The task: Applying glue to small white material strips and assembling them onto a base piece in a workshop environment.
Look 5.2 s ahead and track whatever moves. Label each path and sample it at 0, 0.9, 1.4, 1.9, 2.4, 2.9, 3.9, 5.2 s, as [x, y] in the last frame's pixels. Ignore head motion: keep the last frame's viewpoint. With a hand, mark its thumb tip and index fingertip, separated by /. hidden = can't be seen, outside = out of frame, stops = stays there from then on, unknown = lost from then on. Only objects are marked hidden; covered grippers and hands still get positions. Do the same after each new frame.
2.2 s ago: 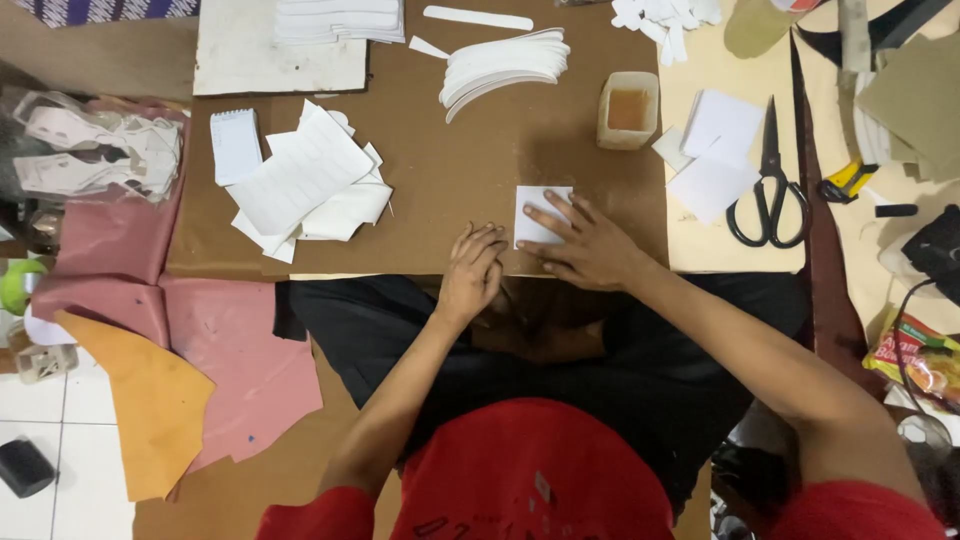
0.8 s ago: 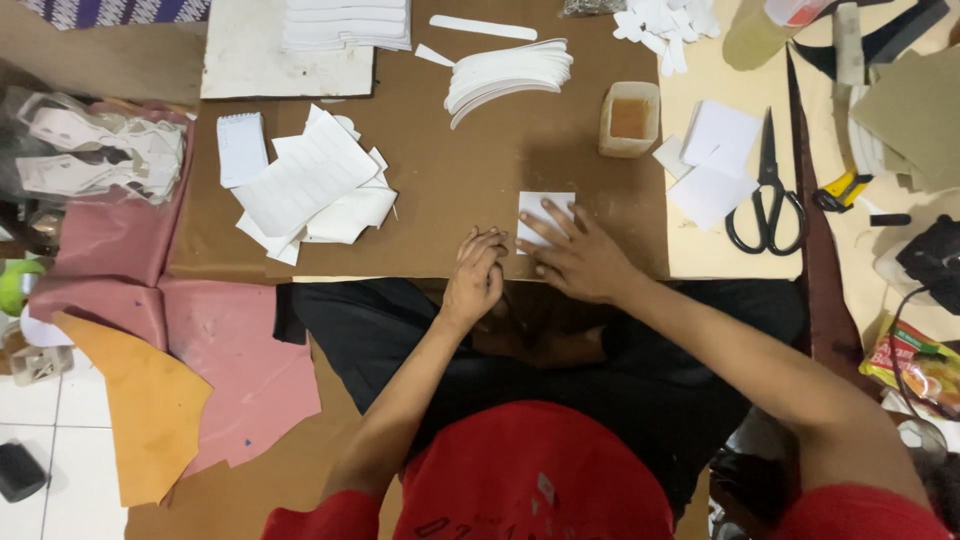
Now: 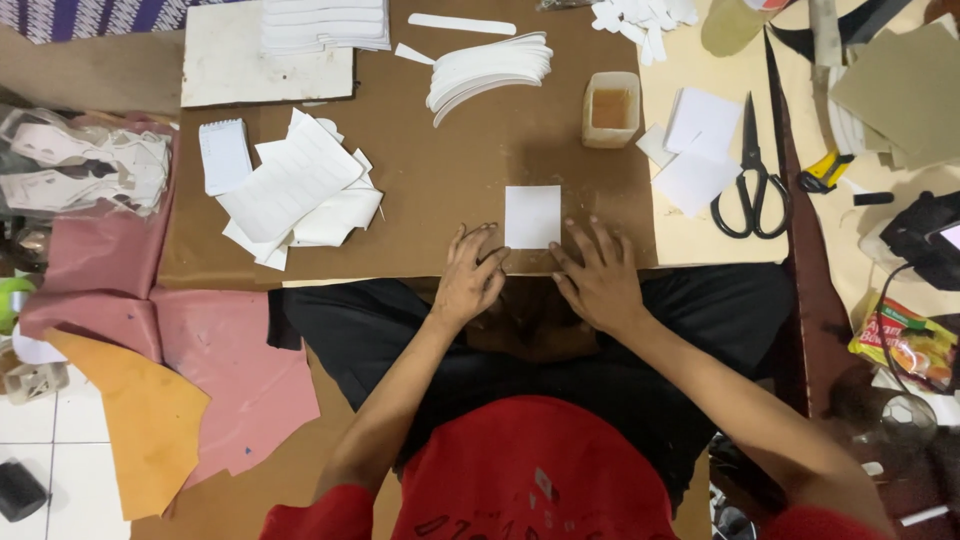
white rounded strip: hidden hidden [527, 123] [563, 234] [540, 224] [555, 192] [572, 207] [560, 201]
left hand: [500, 266]/[509, 251] [435, 123]/[418, 116] [484, 131]/[481, 116] [520, 179]/[525, 161] [492, 167]/[489, 164] [486, 193]/[480, 188] [504, 214]/[495, 212] [487, 209]/[485, 210]
right hand: [554, 272]/[551, 244] [605, 224]/[618, 186] [611, 188]/[680, 148] [556, 178]/[603, 106] [551, 220]/[585, 135] [579, 201]/[592, 154] [565, 211]/[625, 175] [557, 202]/[614, 178]

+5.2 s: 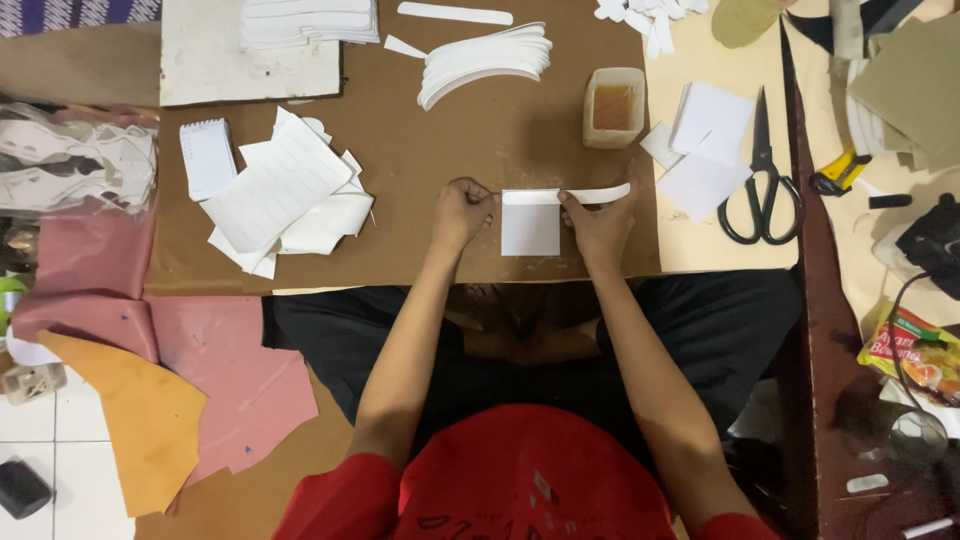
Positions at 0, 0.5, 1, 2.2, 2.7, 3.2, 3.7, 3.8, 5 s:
left hand: [491, 202]/[489, 203] [494, 202]/[489, 202] [495, 204]/[489, 204] [490, 203]/[483, 200] [495, 198]/[483, 196] [441, 116]/[423, 117] [440, 96]/[436, 95] [452, 102]/[449, 100] [503, 235]/[499, 234]
right hand: [564, 196]/[624, 171] [564, 196]/[624, 172] [563, 198]/[626, 172] [518, 200]/[579, 150] [553, 197]/[618, 155] [621, 188]/[658, 171] [621, 198]/[653, 171] [618, 198]/[652, 171] [558, 238]/[565, 195]

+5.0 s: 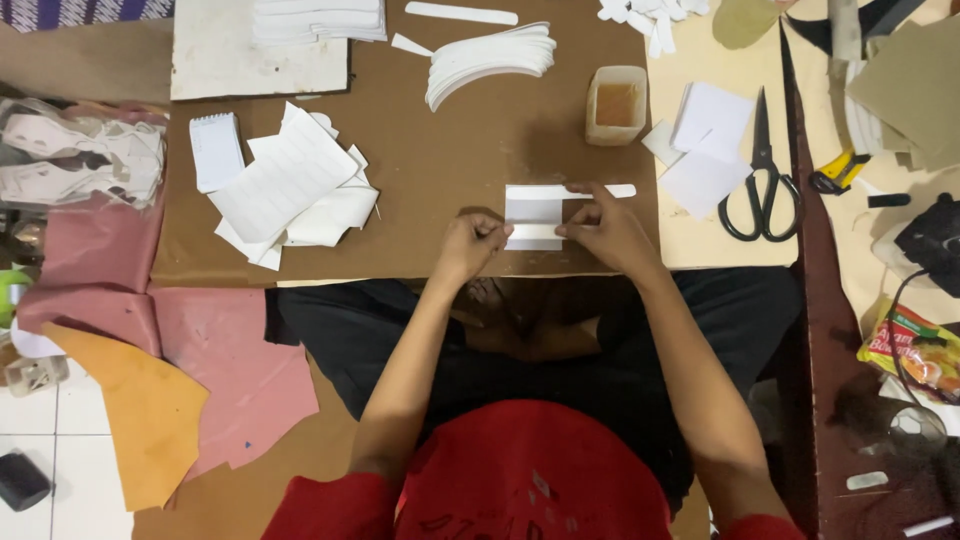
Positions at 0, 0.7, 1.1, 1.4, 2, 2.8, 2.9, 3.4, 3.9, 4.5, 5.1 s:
white rounded strip: [567, 231] [573, 208] stops
left hand: [507, 234]/[503, 234] [508, 211]/[498, 217] [506, 212]/[495, 216] [494, 213]/[493, 213] [499, 214]/[494, 213] [497, 212]/[494, 211] [503, 212]/[495, 212] [496, 212]/[491, 207] [471, 170]/[474, 177] [431, 99]/[423, 100] [541, 178]/[535, 128]
right hand: [562, 236]/[569, 194] [559, 211]/[581, 176] [559, 210]/[581, 175] [560, 209]/[582, 176] [561, 210]/[582, 176] [531, 205]/[570, 147] [514, 212]/[555, 153] [565, 207]/[612, 156] [601, 191]/[623, 167] [620, 200]/[633, 182] [562, 171]/[613, 116]

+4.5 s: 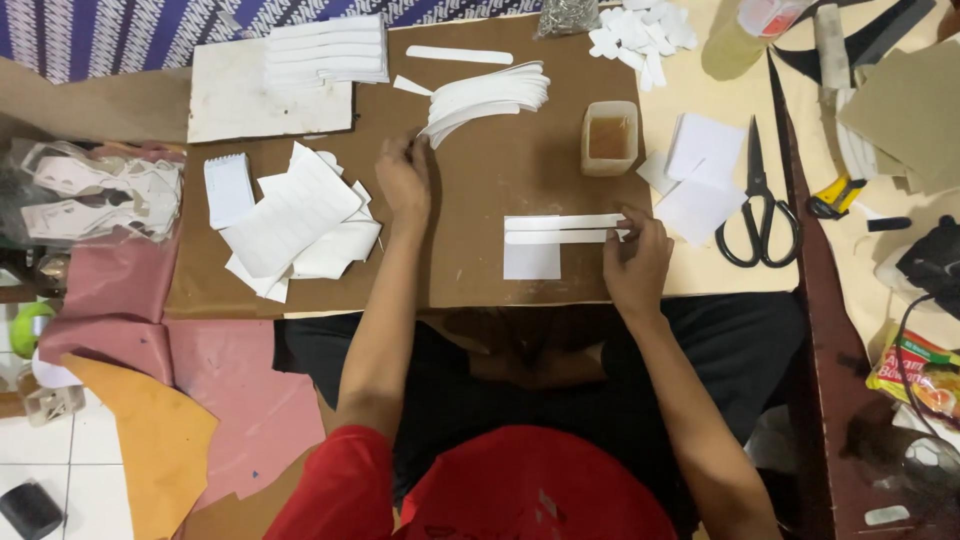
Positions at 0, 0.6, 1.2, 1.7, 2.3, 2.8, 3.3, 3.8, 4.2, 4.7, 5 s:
white rounded strip: hidden [515, 249] [572, 310] [568, 262] [563, 258] stops
left hand: [428, 139]/[421, 139] [531, 214]/[523, 168] [554, 316]/[556, 316] [508, 260]/[502, 262] [506, 261]/[495, 260] [495, 265]/[492, 263] [501, 260]/[492, 261] stops
right hand: [611, 233]/[622, 216] [548, 210]/[594, 158] [549, 320]/[553, 268] [566, 269]/[568, 237] [567, 265]/[572, 238] [568, 262]/[571, 237] [569, 264]/[571, 238] [569, 258]/[580, 238] [570, 258]/[582, 237] [504, 252]/[539, 202] [535, 253]/[565, 206]

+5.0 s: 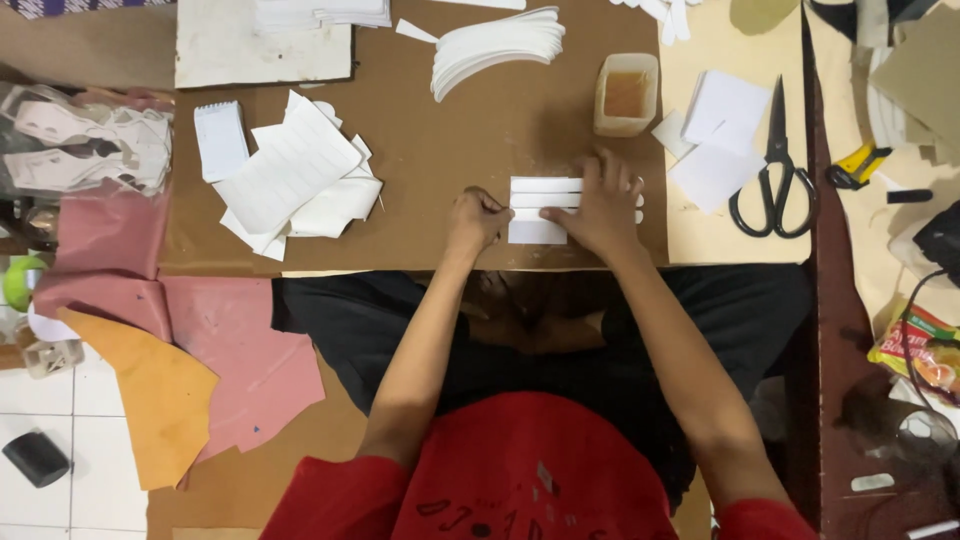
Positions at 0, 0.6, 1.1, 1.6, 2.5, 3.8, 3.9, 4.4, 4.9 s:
white rounded strip: hidden hidden hidden [559, 138] [574, 257] [576, 228] stops
left hand: [505, 217]/[498, 216] [479, 156]/[475, 161] [434, 92]/[431, 92] [519, 127]/[523, 107] [550, 262]/[554, 257] [509, 229]/[504, 232] [510, 228]/[501, 231] [503, 228]/[497, 231] [512, 231]/[496, 231]
right hand: [546, 214]/[580, 164] [561, 194]/[585, 157] [597, 195]/[616, 168] [560, 162]/[612, 95] [592, 246]/[619, 197] [564, 230]/[576, 206] stops

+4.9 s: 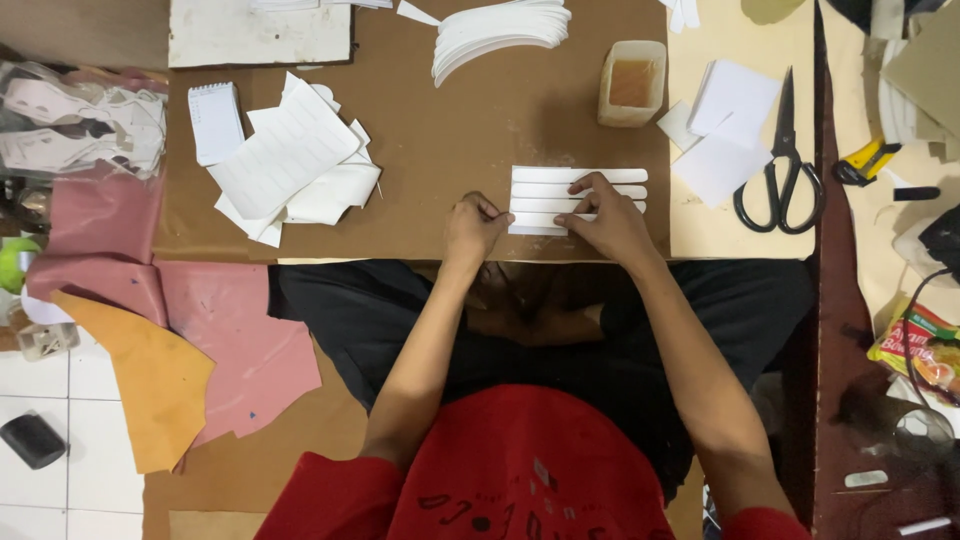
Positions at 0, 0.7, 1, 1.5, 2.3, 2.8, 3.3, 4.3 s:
small white square base piece: [540, 201] [540, 201] [540, 201] [540, 201] [543, 192] [546, 190] [549, 192] [535, 143]
white rounded strip: [579, 175] [579, 175] [579, 175] [579, 175] [583, 166] [587, 165] [589, 165] [578, 146]
white rounded strip: [579, 191] [579, 191] [579, 191] [579, 191] [583, 183] [586, 181] [589, 183] [566, 163]
white rounded strip: [578, 206] [578, 206] [578, 206] [578, 206] [583, 199] [585, 199] [589, 199] [557, 178]
white rounded strip: [578, 219] [577, 219] [577, 218] [578, 216] [581, 212] [583, 210] [584, 212] [543, 190]
left hand: [510, 221]/[494, 221] [506, 221]/[492, 217] [506, 218]/[492, 215] [506, 216]/[492, 212] [529, 192]/[510, 193] [533, 188]/[521, 186] [534, 200]/[519, 188] [527, 150]/[520, 135]
right hand: [564, 222]/[575, 196] [563, 222]/[579, 194] [548, 217]/[582, 159] [552, 217]/[599, 153] [588, 195]/[635, 152] [648, 186]/[680, 168] [636, 212]/[651, 209] [618, 230]/[625, 220]

